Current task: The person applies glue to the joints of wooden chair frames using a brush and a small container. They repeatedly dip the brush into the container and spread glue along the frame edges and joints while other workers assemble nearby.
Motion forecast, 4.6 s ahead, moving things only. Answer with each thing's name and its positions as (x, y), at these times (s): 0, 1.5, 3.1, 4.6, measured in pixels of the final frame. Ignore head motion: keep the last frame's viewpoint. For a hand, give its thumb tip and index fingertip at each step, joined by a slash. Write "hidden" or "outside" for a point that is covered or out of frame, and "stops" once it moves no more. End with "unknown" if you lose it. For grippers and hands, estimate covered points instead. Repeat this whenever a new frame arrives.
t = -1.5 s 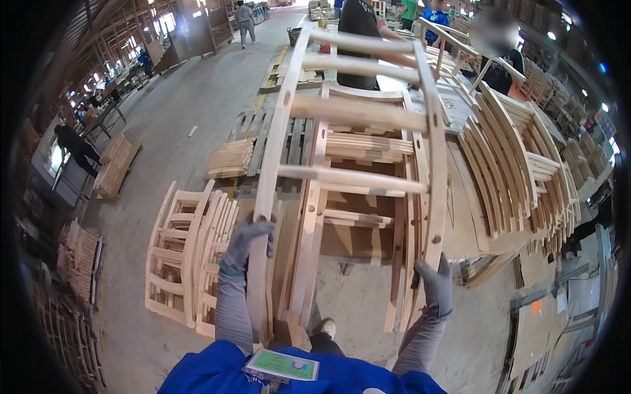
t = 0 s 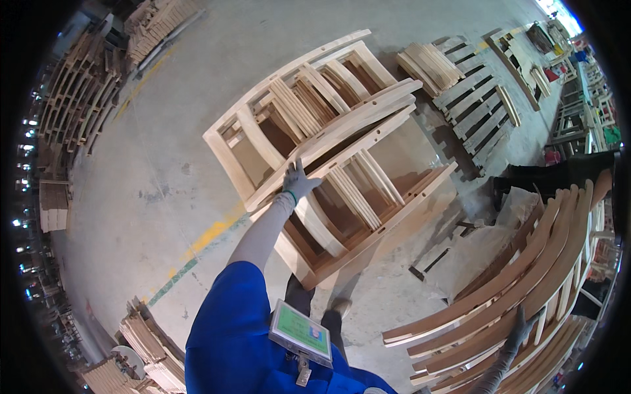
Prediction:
wooden chair back frame: (360, 192) (336, 197) outside (544, 304)
left hand: (320, 180)/(297, 157) (295, 196)/(294, 198) unknown
right hand: (524, 306)/(545, 303) (522, 311)/(546, 309) outside (496, 376)/(502, 376)

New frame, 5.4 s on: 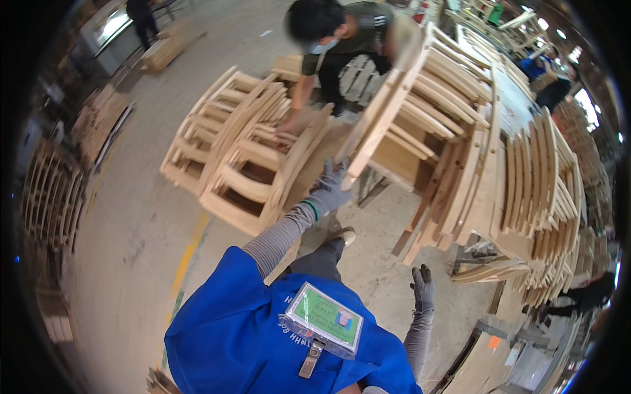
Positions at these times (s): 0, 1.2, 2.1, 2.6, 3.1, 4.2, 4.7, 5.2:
small glue cup with flat grey tab: (488, 162) (488, 162) (488, 162) (488, 162) (488, 162) (510, 163) (554, 193) (540, 287)
thin wooden glue brush: (484, 188) (484, 188) (484, 188) (484, 181) (521, 203) (570, 203) (578, 213) (573, 185)
left hand: (354, 195)/(345, 161) (423, 296)/(430, 285) (485, 253)/(486, 246) (493, 222)/(490, 214) (492, 150)/(490, 138) (507, 156)/(509, 157) (549, 185)/(553, 179) (528, 317)/(523, 287)
right hand: (416, 269)/(423, 264) (394, 348)/(392, 345) (473, 265)/(476, 255) (475, 186)/(474, 182) (511, 204)/(512, 201) (562, 208)/(563, 203) (574, 217)/(575, 209) (571, 188)/(570, 177)

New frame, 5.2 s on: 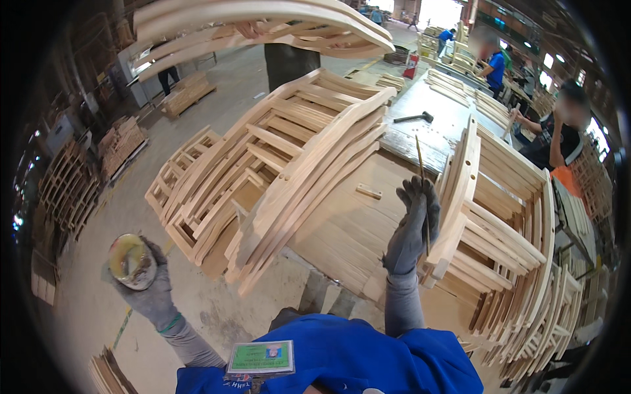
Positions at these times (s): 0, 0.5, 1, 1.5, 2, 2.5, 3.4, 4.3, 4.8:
small glue cup with flat grey tab: (132, 261) (115, 256) (142, 222) (180, 218) (166, 183) (177, 175) (178, 173) (176, 185) (173, 185)
thin wooden glue brush: (424, 192) (358, 129) (342, 108) (335, 125) (267, 100) (187, 145) (215, 168) (250, 123) (250, 126)
left hand: (113, 268)/(122, 243) (100, 267)/(109, 244) (126, 232)/(138, 216) (159, 225)/(179, 210) (159, 196)/(167, 178) (164, 173)/(185, 158) (201, 189)/(175, 167) (196, 201)/(167, 184) (189, 198)/(164, 182)
right hand: (425, 200)/(426, 180) (362, 134)/(367, 119) (342, 115)/(349, 102) (336, 128)/(346, 117) (275, 102)/(272, 97) (200, 158)/(197, 148) (238, 168)/(238, 161) (250, 132)/(261, 133) (251, 135)/(261, 132)

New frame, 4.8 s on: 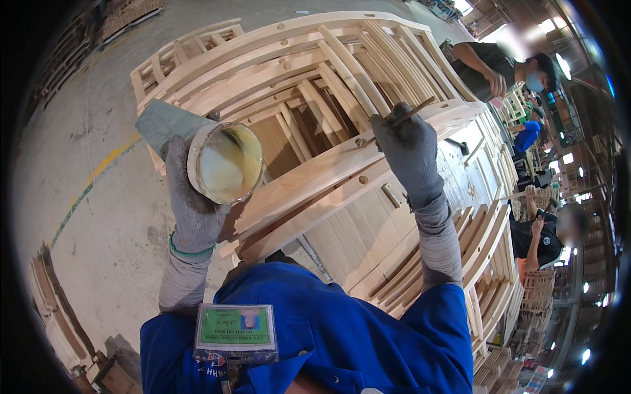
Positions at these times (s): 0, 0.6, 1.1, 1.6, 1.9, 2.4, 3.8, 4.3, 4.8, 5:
small glue cup with flat grey tab: (224, 163) (238, 162) (244, 160) (233, 138) (209, 126) (185, 134) (215, 102) (234, 103) (268, 97) (252, 87)
thin wooden glue brush: (397, 122) (417, 117) (338, 203) (338, 182) (344, 2) outside (320, 50) (366, 162) (380, 104) (428, 19)
left hand: (237, 181)/(192, 128) (259, 182)/(216, 127) (220, 161)/(219, 117) (242, 161)/(198, 108) (226, 138)/(178, 104) (156, 134)/(166, 115) (168, 105)/(187, 73) (267, 129)/(184, 86) (289, 119)/(235, 73) (253, 95)/(229, 61)
right hand: (376, 121)/(389, 126) (389, 119)/(399, 126) (325, 210)/(331, 200) (344, 185)/(360, 169) (344, 1)/outside outside (320, 55)/(319, 39) (360, 183)/(383, 166) (412, 108)/(409, 99) (436, 16)/(425, 16)

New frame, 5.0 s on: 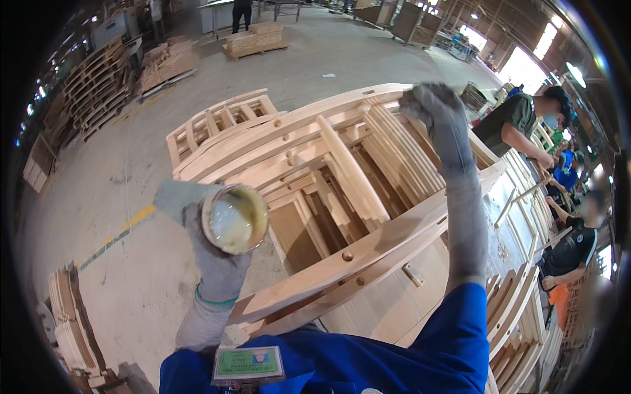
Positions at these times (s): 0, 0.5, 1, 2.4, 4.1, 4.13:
small glue cup with flat grey tab: (234, 219) (214, 216) (220, 213) (285, 221) (229, 225) (227, 224)
thin wooden glue brush: (419, 98) (395, 68) (386, 72) (382, 230) (475, 156) (470, 159)
left hand: (233, 229)/(213, 191) (182, 214)/(202, 192) (182, 208)/(206, 189) (293, 241)/(255, 201) (205, 221)/(218, 192) (202, 217)/(219, 190)
right hand: (425, 94)/(417, 94) (386, 65)/(389, 69) (378, 71)/(381, 73) (356, 239)/(365, 214) (468, 154)/(468, 157) (466, 155)/(467, 159)

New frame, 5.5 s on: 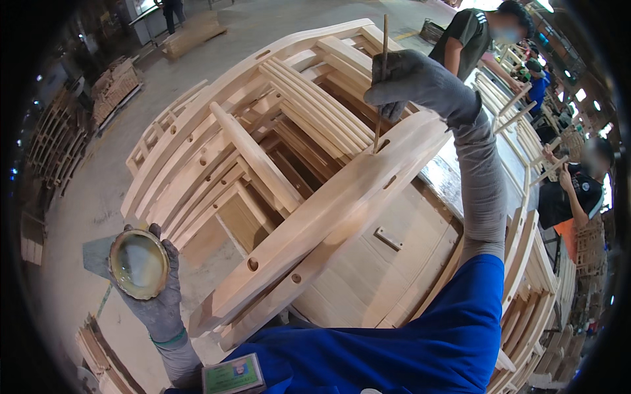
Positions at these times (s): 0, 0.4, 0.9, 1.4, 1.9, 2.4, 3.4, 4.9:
small glue cup with flat grey tab: (138, 264) (148, 275) (169, 314) outside outside (495, 365) (496, 319) (499, 326)
thin wooden glue brush: (382, 84) (415, 100) (501, 202) hidden outside (513, 382) (538, 319) (530, 346)
left hand: (112, 266)/(122, 235) (127, 274)/(132, 243) (146, 323)/(163, 287) outside/(278, 390) outside (489, 366)/(504, 345) (491, 321)/(499, 299) (492, 338)/(496, 310)
right hand: (375, 96)/(382, 94) (414, 94)/(409, 98) (501, 215)/(478, 182) unknown

